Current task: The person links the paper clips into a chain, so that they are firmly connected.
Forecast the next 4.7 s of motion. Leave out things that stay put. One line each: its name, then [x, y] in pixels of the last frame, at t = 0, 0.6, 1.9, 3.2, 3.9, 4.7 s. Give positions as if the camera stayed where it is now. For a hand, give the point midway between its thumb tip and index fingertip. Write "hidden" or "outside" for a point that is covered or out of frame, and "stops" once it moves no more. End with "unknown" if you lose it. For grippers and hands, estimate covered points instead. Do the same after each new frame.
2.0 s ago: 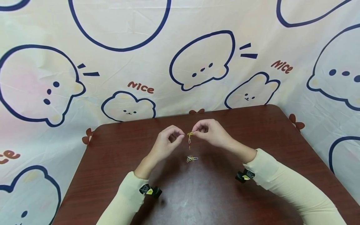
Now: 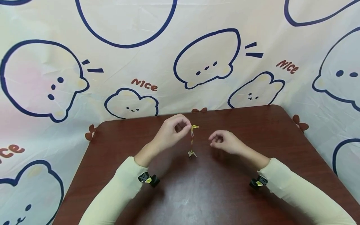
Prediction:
chain of colored paper clips: [192, 142] [214, 135] [199, 142] stops
left hand: [187, 128] [208, 119] [188, 122] [179, 123] stops
right hand: [207, 142] [218, 141] [209, 155] [218, 149] [221, 139] [219, 135]

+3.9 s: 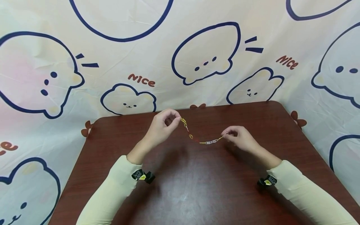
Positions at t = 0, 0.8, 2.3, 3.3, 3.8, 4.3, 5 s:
left hand: [177, 119] [178, 119] [191, 123] [192, 124] [192, 124] [193, 125] [194, 126]
right hand: [219, 136] [218, 132] [197, 125] stops

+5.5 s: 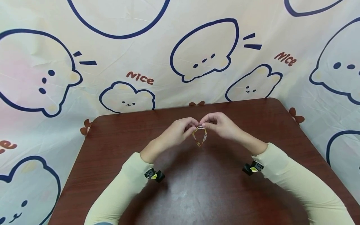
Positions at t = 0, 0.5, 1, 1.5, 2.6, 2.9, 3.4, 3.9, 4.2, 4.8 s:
left hand: [194, 128] [192, 131] [191, 132] [188, 128] [190, 126] [190, 125] [191, 125] [191, 123] stops

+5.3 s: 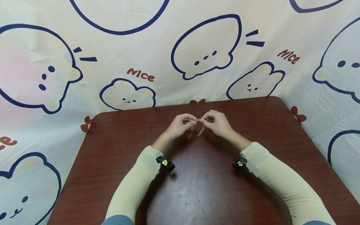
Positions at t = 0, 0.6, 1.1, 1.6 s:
left hand: [192, 121] [189, 120] [187, 116] [186, 115]

